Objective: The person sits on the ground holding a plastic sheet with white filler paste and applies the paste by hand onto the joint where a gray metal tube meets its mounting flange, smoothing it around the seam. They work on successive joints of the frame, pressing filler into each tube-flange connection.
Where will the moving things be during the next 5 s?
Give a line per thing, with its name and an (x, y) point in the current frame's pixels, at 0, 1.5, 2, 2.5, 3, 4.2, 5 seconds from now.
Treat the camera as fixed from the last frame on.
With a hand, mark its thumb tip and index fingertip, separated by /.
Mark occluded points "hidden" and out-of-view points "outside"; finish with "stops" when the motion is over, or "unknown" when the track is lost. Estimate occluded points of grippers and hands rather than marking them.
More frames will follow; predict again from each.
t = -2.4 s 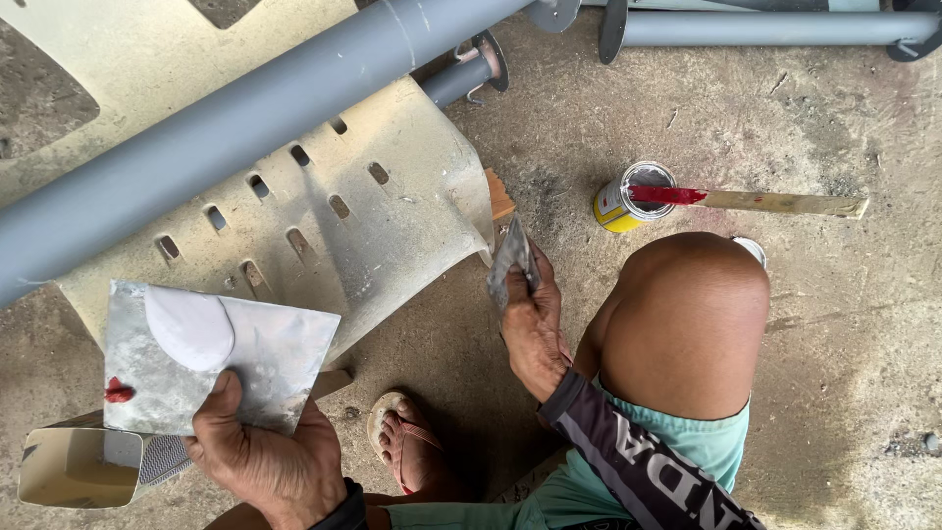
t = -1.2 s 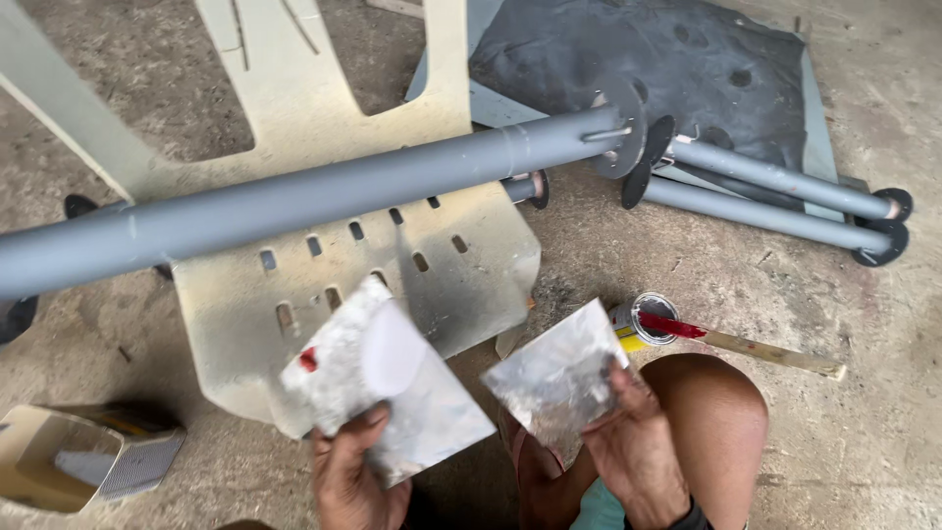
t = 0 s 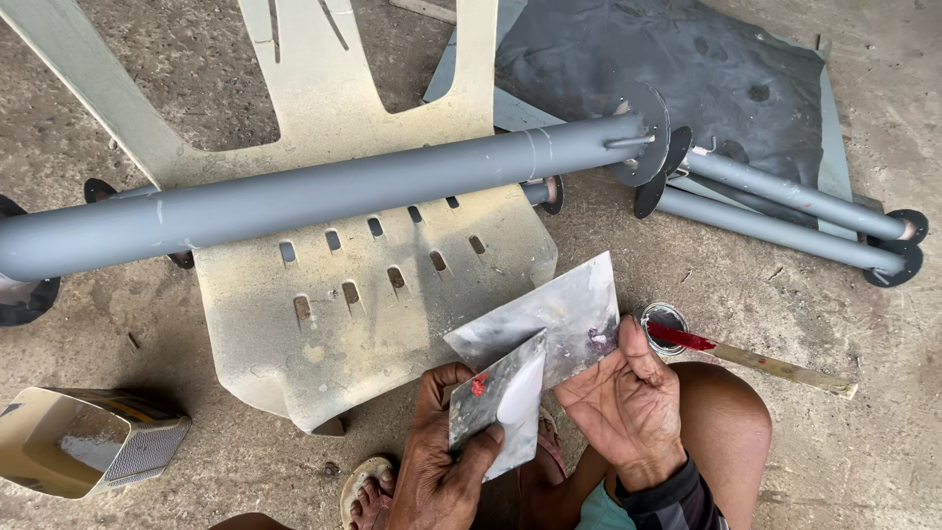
metal mixing plate with white filler and red hardener dab: (500, 405) (463, 418) (285, 418) hidden hidden (458, 400) (439, 392)
gray metal spreader sheet: (545, 317) (493, 301) (283, 273) (255, 289) hidden (653, 328) (591, 406)
left hand: (494, 436)/(506, 395) (439, 451)/(440, 411) (327, 481)/(327, 439) (445, 232)/(439, 199) (492, 198)/(483, 170) (415, 438)/(432, 403) (413, 429)/(426, 394)
right hand: (635, 323)/(587, 311) (599, 353)/(589, 367) (608, 299)/(592, 283) (510, 283)/(506, 242) (484, 295)/(487, 269) (677, 347)/(691, 316) (602, 429)/(598, 401)

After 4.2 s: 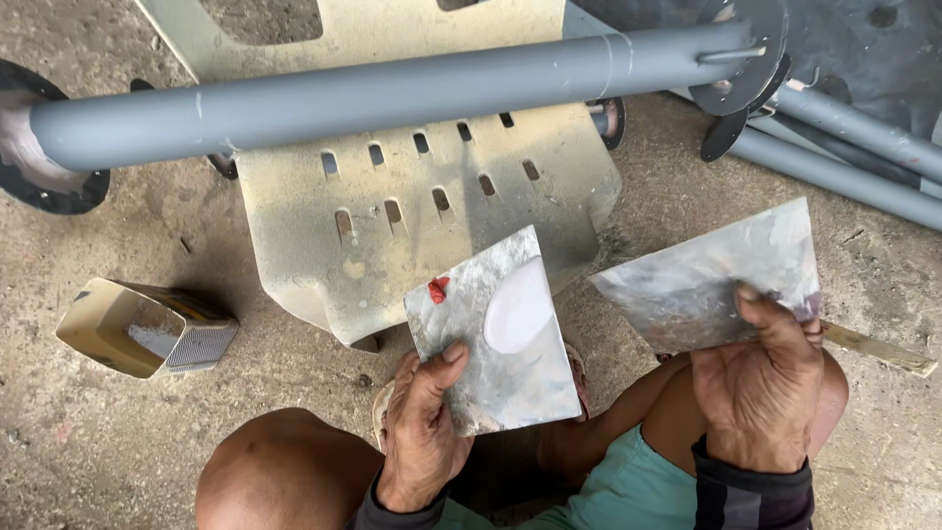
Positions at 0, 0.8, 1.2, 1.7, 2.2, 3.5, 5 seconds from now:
metal mixing plate with white filler and red hardener dab: (493, 333) (475, 323) (473, 322) (495, 327) (444, 305) (559, 385) (536, 364)
gray metal spreader sheet: (714, 280) (633, 353) (556, 361) (538, 360) (641, 359) (734, 314) (762, 293)
left hand: (447, 364)/(466, 333) (447, 355)/(461, 323) (468, 369)/(478, 313) (490, 385)/(482, 296) (391, 332)/(441, 304) (526, 379)/(544, 395) (491, 369)/(501, 369)
right hand: (740, 302)/(762, 270) (641, 376)/(641, 348) (560, 380)/(559, 336) (534, 383)/(527, 335) (634, 365)/(632, 333) (711, 391)/(705, 351) (758, 335)/(754, 302)

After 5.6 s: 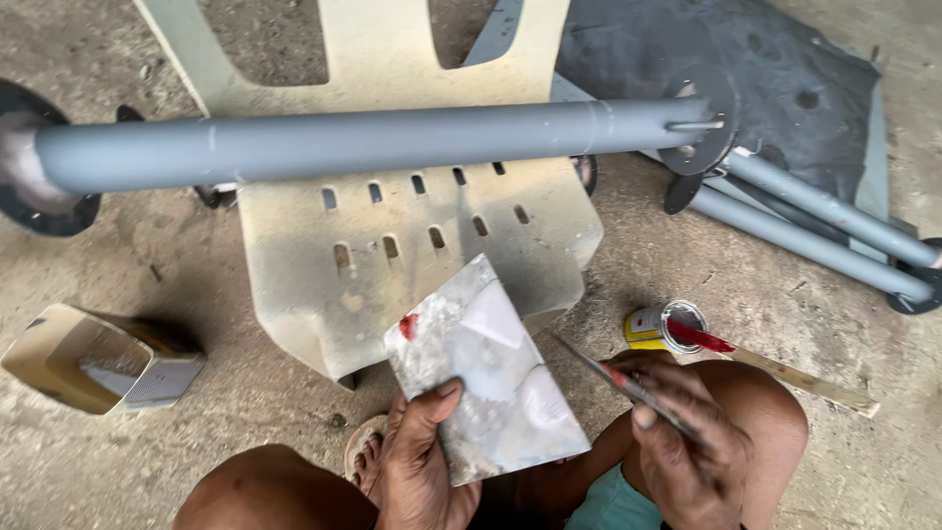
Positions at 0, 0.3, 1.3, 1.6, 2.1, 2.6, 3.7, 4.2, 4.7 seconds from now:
metal mixing plate with white filler and red hardener dab: (483, 372) (485, 377) (483, 385) (436, 361) (495, 384) (470, 363) (447, 377) (471, 378) (468, 370)
gray metal spreader sheet: (626, 386) (591, 383) (598, 376) (632, 366) (614, 383) (623, 384) (559, 430) (673, 373) (607, 388)
left hand: (447, 396)/(447, 356) (456, 391)/(461, 352) (482, 422)/(488, 397) (434, 412)/(432, 374) (466, 410)/(472, 370) (468, 400)/(477, 377) (426, 379)/(433, 356) (463, 424)/(461, 405) (472, 404)/(484, 387)
right hand: (645, 422)/(655, 391) (571, 450)/(573, 436) (558, 448)/(550, 434) (610, 416)/(603, 409) (585, 465)/(576, 446) (596, 442)/(588, 435) (581, 515)/(561, 485) (645, 412)/(620, 403) (573, 440)/(562, 439)

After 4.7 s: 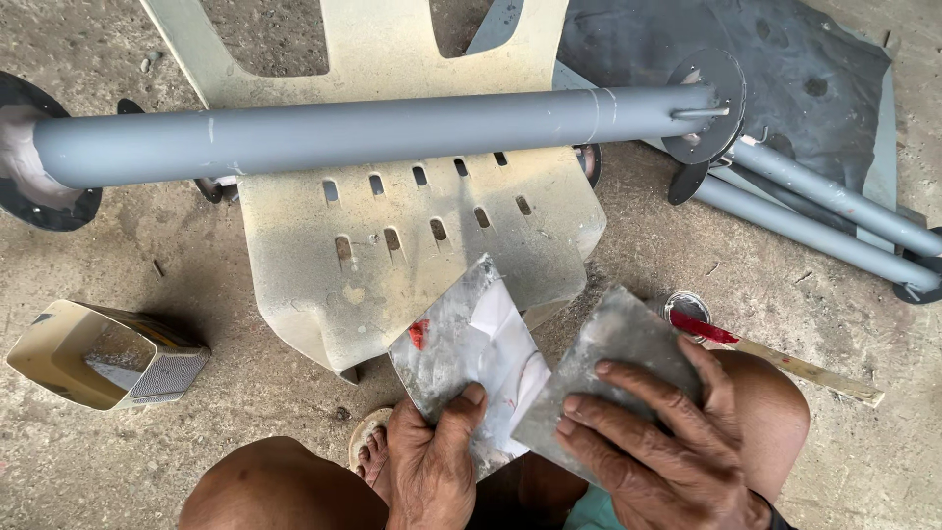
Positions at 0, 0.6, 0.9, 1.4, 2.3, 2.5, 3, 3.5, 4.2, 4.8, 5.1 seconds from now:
metal mixing plate with white filler and red hardener dab: (471, 362) (477, 366) (478, 363) (477, 370) (505, 349) (504, 341) (523, 344) (496, 365) (495, 370) (487, 366) (505, 393)
gray metal spreader sheet: (611, 380) (604, 396) (614, 432) (672, 348) (584, 373) (597, 362) (596, 353) (670, 376) (597, 372) (631, 436) (607, 409)
left hand: (475, 397)/(487, 379) (469, 399)/(482, 394) (452, 392)/(448, 360) (454, 404)/(458, 378) (502, 393)/(521, 376) (495, 371)/(511, 361) (493, 357)/(500, 335) (473, 392)/(489, 364) (493, 405)/(507, 398) (460, 399)/(470, 387) (474, 413)/(488, 389)
right hand: (576, 431)/(566, 431) (588, 458)/(576, 441) (635, 509)/(635, 474) (629, 416)/(612, 403) (574, 442)/(561, 418) (593, 421)/(573, 405) (580, 383)/(571, 376) (637, 429)/(626, 420) (572, 433)/(562, 425) (657, 529)/(657, 478) (568, 481)/(566, 463)

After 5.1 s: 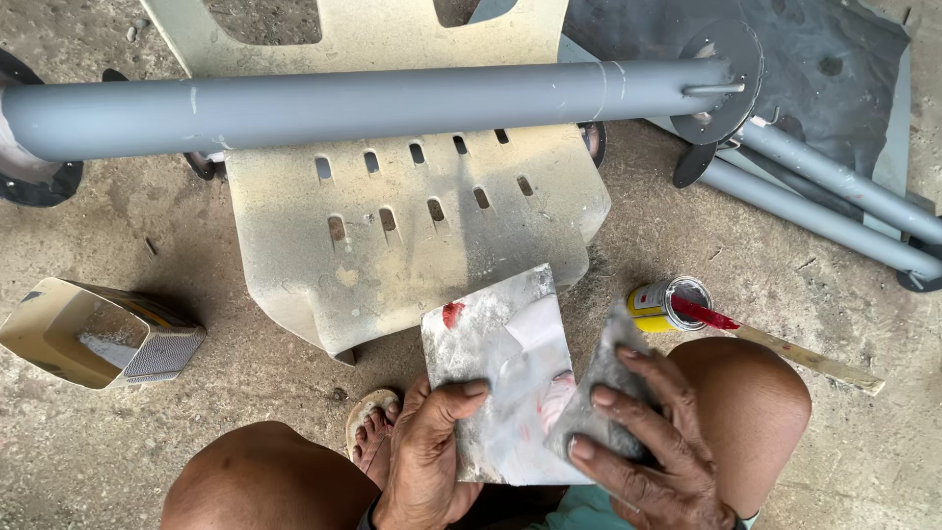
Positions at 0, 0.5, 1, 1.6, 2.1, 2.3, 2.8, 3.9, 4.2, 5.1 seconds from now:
metal mixing plate with white filler and red hardener dab: (503, 377) (488, 355) (481, 363) (425, 360) (486, 366) (493, 366) (485, 357) (477, 364) (478, 361) (422, 369)
gray metal spreader sheet: (606, 395) (647, 374) (625, 366) (615, 417) (651, 359) (683, 356) (602, 402) (640, 385) (628, 383) (604, 402)
left hand: (471, 397)/(486, 372) (479, 396)/(490, 386) (464, 392)/(470, 375) (421, 398)/(408, 353) (462, 394)/(468, 367) (476, 399)/(478, 386) (476, 395)/(481, 389) (474, 406)/(476, 390) (473, 394)/(485, 388) (412, 396)/(403, 369)
right hand: (565, 465)/(564, 448) (623, 432)/(604, 420) (596, 427)/(576, 411) (618, 497)/(598, 453) (617, 433)/(596, 412) (631, 427)/(630, 412) (591, 454)/(573, 440) (615, 437)/(595, 427) (596, 440)/(585, 433) (579, 464)/(567, 446)

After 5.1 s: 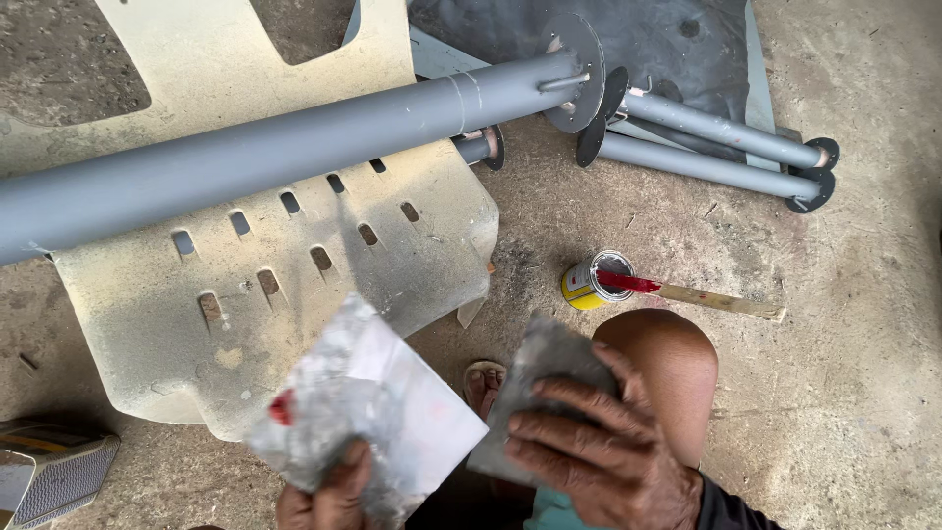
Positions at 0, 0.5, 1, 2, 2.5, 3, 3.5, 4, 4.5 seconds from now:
metal mixing plate with white filler and red hardener dab: (368, 409) (420, 417) (436, 400) (437, 405) (426, 395) (421, 396) (394, 405) (413, 403) (425, 400)
gray metal spreader sheet: (542, 400) (535, 418) (559, 366) (581, 369) (586, 385) (522, 395) (541, 426) (587, 339) (528, 395)
left hand: (362, 442)/(349, 414) (389, 439)/(396, 403) (440, 460)/(433, 444) (399, 435)/(411, 405) (434, 445)/(429, 429) (422, 445)/(414, 419) (367, 422)/(373, 389) (379, 447)/(394, 404) (420, 445)/(424, 432)
right hand: (531, 469)/(516, 455) (523, 525)/(514, 504) (534, 442)/(527, 433) (555, 461)/(543, 445) (545, 460)/(543, 453) (506, 471)/(498, 456) (570, 529)/(556, 498) (568, 414)/(542, 404) (513, 470)/(496, 458)

